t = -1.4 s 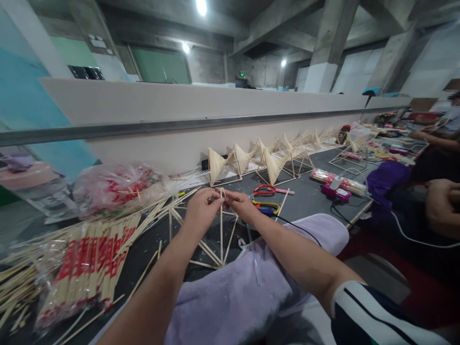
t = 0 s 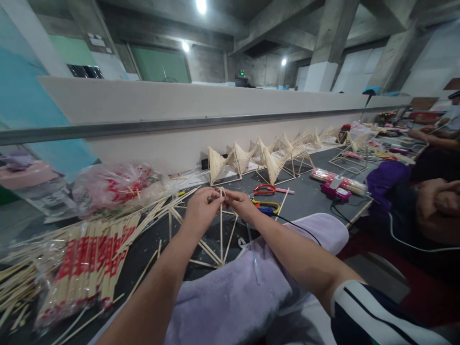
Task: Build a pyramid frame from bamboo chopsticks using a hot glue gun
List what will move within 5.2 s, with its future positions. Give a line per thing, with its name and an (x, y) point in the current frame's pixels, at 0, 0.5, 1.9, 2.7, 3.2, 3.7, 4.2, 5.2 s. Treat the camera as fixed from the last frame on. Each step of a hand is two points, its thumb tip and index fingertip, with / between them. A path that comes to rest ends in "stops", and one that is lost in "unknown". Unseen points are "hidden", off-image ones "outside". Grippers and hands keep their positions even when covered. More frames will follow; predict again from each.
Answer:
bamboo chopstick pyramid frame: (212, 230) (212, 230) (215, 241) (213, 240) (214, 237) (214, 234) stops
left hand: (221, 200)/(222, 203) (221, 199)/(221, 203) (229, 205)/(226, 210) (228, 204)/(226, 208) (226, 206)/(225, 210) (224, 205)/(223, 209) stops

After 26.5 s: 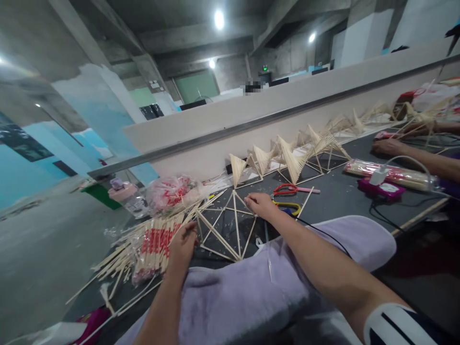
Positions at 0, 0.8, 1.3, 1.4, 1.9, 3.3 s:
left hand: (198, 229)/(196, 222) (205, 228)/(207, 224) (223, 248)/(212, 261) (230, 254)/(217, 266) (218, 245)/(216, 247) (207, 257)/(212, 257)
right hand: (247, 200)/(246, 205) (247, 209)/(243, 209) (252, 202)/(245, 199) (253, 201)/(246, 198) (255, 190)/(252, 189) (208, 259)/(218, 257)

